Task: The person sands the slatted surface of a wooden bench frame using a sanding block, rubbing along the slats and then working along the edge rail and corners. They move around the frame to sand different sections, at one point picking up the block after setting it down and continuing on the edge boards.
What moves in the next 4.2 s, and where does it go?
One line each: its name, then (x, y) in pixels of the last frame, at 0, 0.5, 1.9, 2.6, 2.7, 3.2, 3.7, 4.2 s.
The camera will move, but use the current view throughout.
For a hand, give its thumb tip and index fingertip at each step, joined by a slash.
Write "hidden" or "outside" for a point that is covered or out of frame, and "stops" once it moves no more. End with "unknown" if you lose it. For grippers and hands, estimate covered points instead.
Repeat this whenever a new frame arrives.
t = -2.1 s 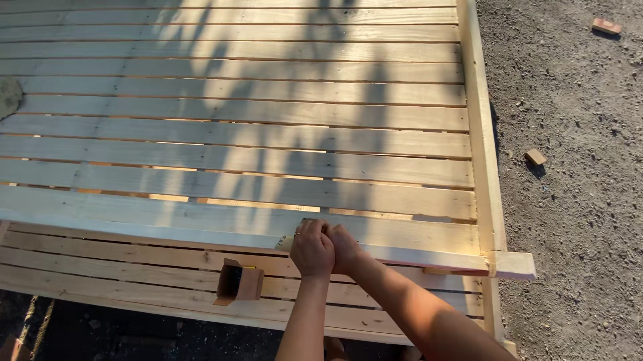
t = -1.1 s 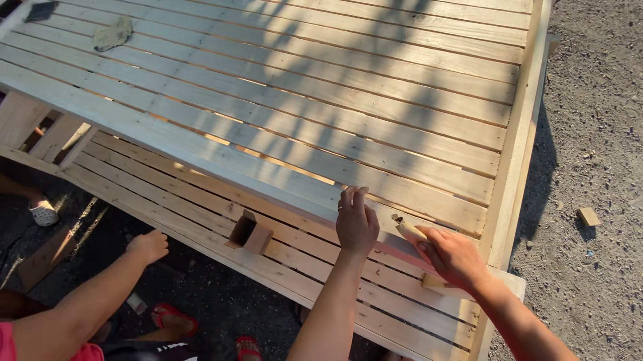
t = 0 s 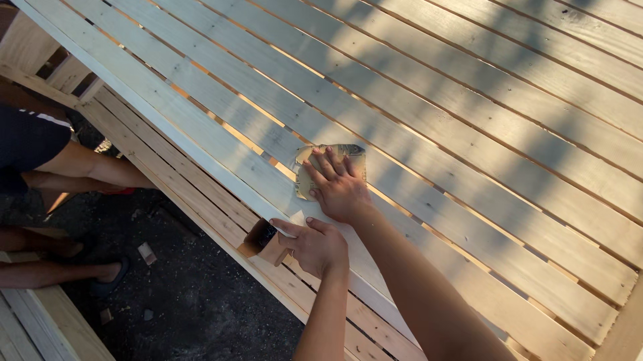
worn tan sandpaper sheet: (330, 171) (325, 167) (324, 145) (322, 138) (322, 137) (321, 136) (320, 137) (275, 125)
left hand: (309, 218)/(266, 221) (311, 221)/(271, 221) (235, 150)/(195, 148) (231, 144)/(198, 142) (231, 143)/(199, 140) (205, 154)/(215, 164) (207, 156)/(221, 165) (208, 155)/(220, 163)
right hand: (311, 191)/(306, 159) (311, 187)/(300, 159) (308, 161)/(303, 134) (307, 154)/(302, 127) (306, 153)/(302, 126) (307, 156)/(302, 126) (305, 154)/(300, 126) (266, 150)/(250, 129)

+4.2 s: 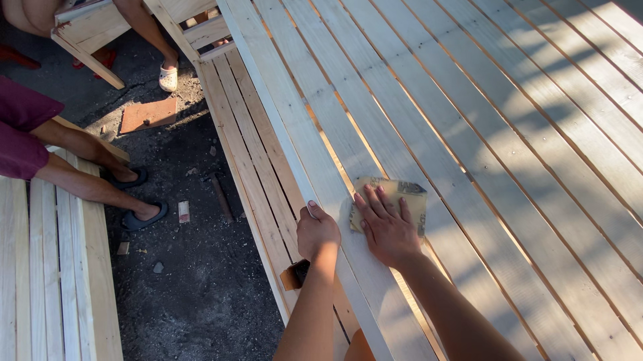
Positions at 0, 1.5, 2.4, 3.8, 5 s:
worn tan sandpaper sheet: (388, 206) (412, 261) (374, 205) (359, 148) (362, 154)
left hand: (309, 203)/(312, 210) (310, 200)/(299, 198) (322, 201)/(301, 175) (324, 195)/(301, 170) (312, 166)/(280, 156)
right hand: (366, 224)/(361, 196) (386, 283)/(378, 246) (352, 225)/(349, 194) (342, 171)/(335, 148) (350, 180)/(334, 156)

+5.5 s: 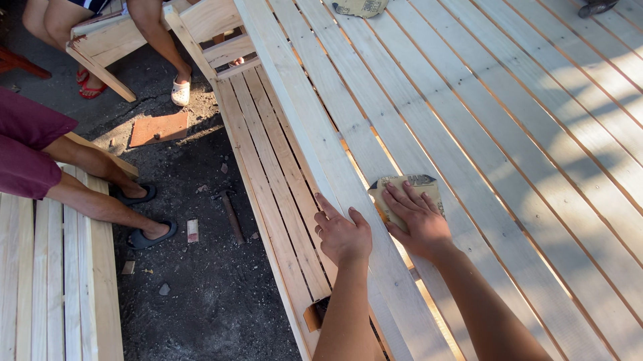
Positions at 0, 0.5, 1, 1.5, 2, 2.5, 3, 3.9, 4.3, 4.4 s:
worn tan sandpaper sheet: (407, 202) (438, 248) (449, 232) (464, 221) (487, 212) (479, 182) (481, 179) (476, 185) stops
left hand: (351, 212)/(314, 198) (344, 210)/(314, 192) (466, 237)/(438, 202) (484, 231)/(482, 198) (507, 231)/(508, 199) (503, 194)/(495, 161) (501, 193)/(499, 160) (488, 205)/(488, 171) (494, 198)/(492, 166) (493, 203)/(490, 170)
right hand: (387, 226)/(384, 190) (433, 261)/(436, 233) (506, 265)/(525, 239) (504, 264)/(527, 238) (504, 267)/(525, 242) (504, 271)/(526, 245) (502, 275)/(525, 248) (542, 245)/(561, 217) stops

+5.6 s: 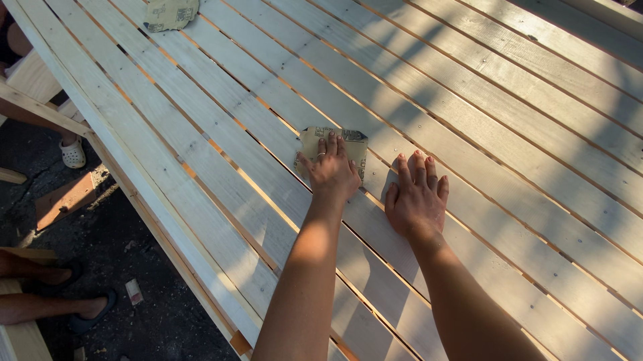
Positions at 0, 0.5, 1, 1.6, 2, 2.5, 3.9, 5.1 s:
worn tan sandpaper sheet: (333, 153) (324, 137) (317, 130) (325, 136) (341, 162) (361, 97) (357, 163) (293, 197)
left hand: (350, 164)/(337, 135) (347, 145)/(329, 120) (343, 135)/(323, 109) (355, 144)/(335, 118) (363, 175)/(355, 146) (391, 101)/(375, 72) (385, 180)/(373, 150) (319, 211)/(303, 182)

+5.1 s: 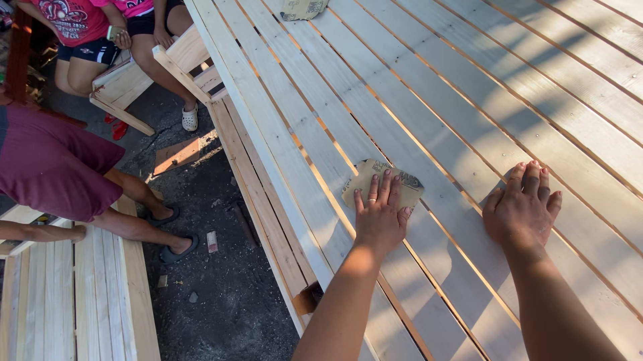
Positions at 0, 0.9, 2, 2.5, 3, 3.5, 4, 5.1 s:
worn tan sandpaper sheet: (383, 190) (356, 158) (355, 152) (357, 185) (357, 159) (358, 132) (350, 187) (356, 190)
left hand: (407, 208)/(396, 177) (380, 157)/(354, 135) (381, 150)/(354, 125) (387, 186)/(355, 160) (389, 159)/(359, 134) (389, 135)/(362, 109) (382, 197)/(353, 165) (388, 201)/(360, 170)
right hand: (500, 192)/(525, 163) (403, 190)/(408, 162) (399, 188)/(402, 159) (395, 185)/(401, 155) (396, 180)/(402, 155) (399, 180)/(403, 156) (397, 175)/(401, 152) (397, 169)/(403, 147)

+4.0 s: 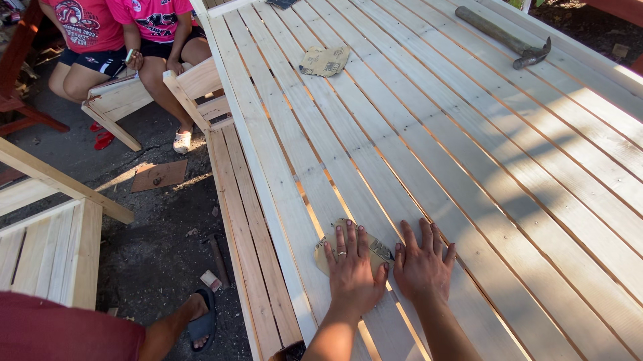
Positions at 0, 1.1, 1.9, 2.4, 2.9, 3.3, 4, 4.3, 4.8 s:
worn tan sandpaper sheet: (352, 251) (358, 254) (364, 196) (352, 252) (354, 190) (348, 245) (354, 188) (360, 233) (366, 206)
left hand: (383, 265)/(357, 228) (389, 270)/(363, 234) (389, 198)/(365, 173) (377, 262)/(355, 230) (383, 193)/(356, 167) (379, 253)/(356, 222) (382, 191)/(358, 165) (388, 243)/(361, 212) (397, 216)/(373, 185)

